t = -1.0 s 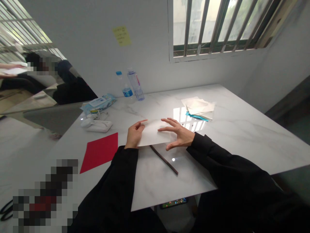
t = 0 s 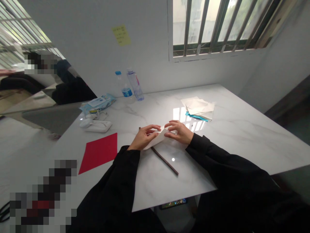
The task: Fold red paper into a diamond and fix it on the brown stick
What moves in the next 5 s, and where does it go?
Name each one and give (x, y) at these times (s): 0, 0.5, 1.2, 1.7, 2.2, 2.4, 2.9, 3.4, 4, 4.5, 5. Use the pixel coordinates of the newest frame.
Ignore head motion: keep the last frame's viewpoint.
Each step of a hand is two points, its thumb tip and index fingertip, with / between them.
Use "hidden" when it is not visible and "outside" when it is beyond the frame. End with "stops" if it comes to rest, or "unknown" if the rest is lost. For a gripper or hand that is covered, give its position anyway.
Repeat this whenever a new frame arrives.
white paper sheet: (156, 138) (158, 136) (162, 131) (162, 130) (162, 129) (163, 129) (164, 125) (164, 130) (163, 137) (162, 137) (162, 133)
left hand: (159, 134)/(161, 132) (160, 130)/(161, 129) (157, 126)/(161, 125) (158, 127)/(162, 126) (158, 128)/(163, 126) (159, 129)/(164, 126) (159, 127)/(157, 117) (166, 134)/(167, 127) (167, 132)/(167, 129) (163, 125)/(166, 127) (156, 121)/(162, 122)
right hand: (165, 135)/(167, 136) (164, 131)/(165, 134) (163, 130)/(163, 131) (163, 130)/(163, 131) (164, 129)/(164, 130) (164, 129)/(163, 130) (165, 130)/(166, 131) (165, 131)/(168, 132) (165, 132)/(167, 132) (165, 129)/(167, 128) (165, 127)/(177, 107)

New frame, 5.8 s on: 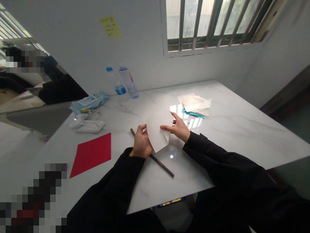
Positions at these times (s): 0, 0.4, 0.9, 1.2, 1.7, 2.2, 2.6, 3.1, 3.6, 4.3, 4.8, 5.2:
left hand: (149, 122)/(161, 119) (160, 126)/(160, 119) (162, 128)/(158, 120) (160, 128)/(157, 120) (157, 125)/(156, 120) (158, 126)/(158, 120) (160, 127)/(159, 122) (159, 127)/(158, 123) (159, 127)/(158, 124) (159, 132)/(159, 128) (162, 134)/(164, 127) (162, 135)/(162, 127)
right hand: (160, 127)/(166, 112) (161, 127)/(164, 115) (159, 126)/(161, 120) (159, 127)/(161, 120) (161, 131)/(159, 123) (160, 131)/(160, 122) (161, 132)/(160, 122) (160, 130)/(159, 126) (159, 132)/(159, 125) (157, 134)/(156, 128) (160, 130)/(159, 128) (159, 132)/(158, 129)

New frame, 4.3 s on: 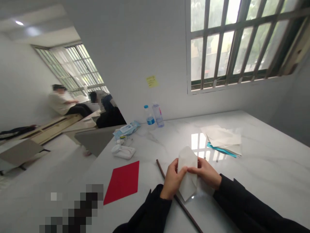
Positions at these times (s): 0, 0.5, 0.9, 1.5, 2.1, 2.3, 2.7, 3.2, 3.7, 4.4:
white paper sheet: (187, 172) (189, 169) (188, 171) (188, 168) (190, 169) (191, 169) (197, 176) (199, 174) (195, 171) (196, 171)
left hand: (189, 167)/(188, 161) (191, 169)/(192, 160) (191, 171)/(190, 160) (191, 166)/(190, 156) (192, 167)/(192, 157) (194, 168)/(194, 159) (201, 175)/(203, 171) (202, 174)/(202, 168) (199, 170)/(198, 163) (200, 172)/(199, 161)
right hand: (186, 169)/(184, 161) (189, 164)/(187, 160) (188, 167)/(186, 162) (194, 159)/(191, 158) (194, 160)/(193, 158) (195, 159)/(193, 154) (193, 165)/(195, 148) (196, 160)/(195, 156) (198, 159)/(196, 158) (201, 162)/(196, 155)

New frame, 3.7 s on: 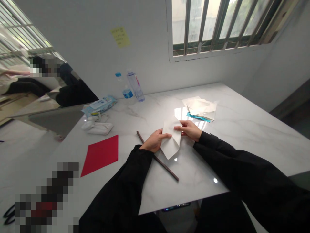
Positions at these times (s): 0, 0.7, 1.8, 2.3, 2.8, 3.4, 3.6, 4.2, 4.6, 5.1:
left hand: (174, 136)/(175, 131) (175, 137)/(175, 129) (174, 135)/(173, 126) (175, 135)/(174, 128) (174, 135)/(173, 128) (174, 135)/(173, 128) (175, 135)/(174, 127) (176, 135)/(174, 127) (172, 129)/(167, 127) (170, 125)/(166, 129)
right hand: (173, 127)/(173, 127) (177, 130)/(173, 124) (174, 129)/(172, 124) (174, 132)/(172, 125) (173, 133)/(173, 127) (172, 134)/(172, 127) (172, 134)/(172, 128) (174, 134)/(172, 129) stops

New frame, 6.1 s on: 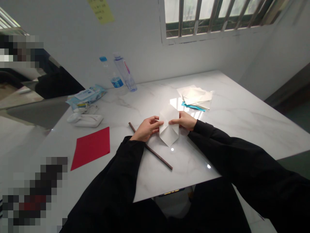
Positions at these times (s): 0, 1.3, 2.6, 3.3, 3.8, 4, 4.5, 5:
left hand: (166, 122)/(163, 121) (166, 121)/(163, 121) (167, 122)/(163, 120) (167, 122)/(162, 121) (162, 116)/(158, 119) (164, 117)/(160, 121) (167, 121)/(162, 124) (169, 123)/(168, 121)

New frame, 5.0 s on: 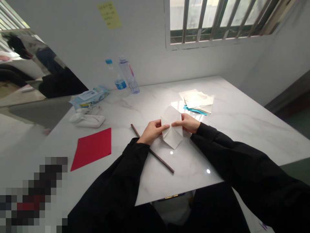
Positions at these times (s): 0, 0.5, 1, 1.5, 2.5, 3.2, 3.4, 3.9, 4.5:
white paper sheet: (171, 127) (170, 128) (170, 128) (168, 127) (167, 126) (166, 126) (166, 126) (165, 125) (167, 127)
left hand: (171, 126)/(170, 123) (171, 127)/(170, 126) (170, 126)/(169, 126) (169, 126)/(168, 126) (167, 126)/(167, 125) (167, 124)/(165, 125) (167, 124)/(164, 125) (166, 123)/(164, 125) (168, 126)/(168, 126)
right hand: (172, 126)/(171, 121) (171, 125)/(169, 118) (169, 128)/(169, 122) (169, 122)/(170, 121) (170, 118)/(174, 126) (169, 129)/(178, 135) (170, 133)/(178, 139) (171, 133)/(177, 141) (171, 117)/(176, 123)

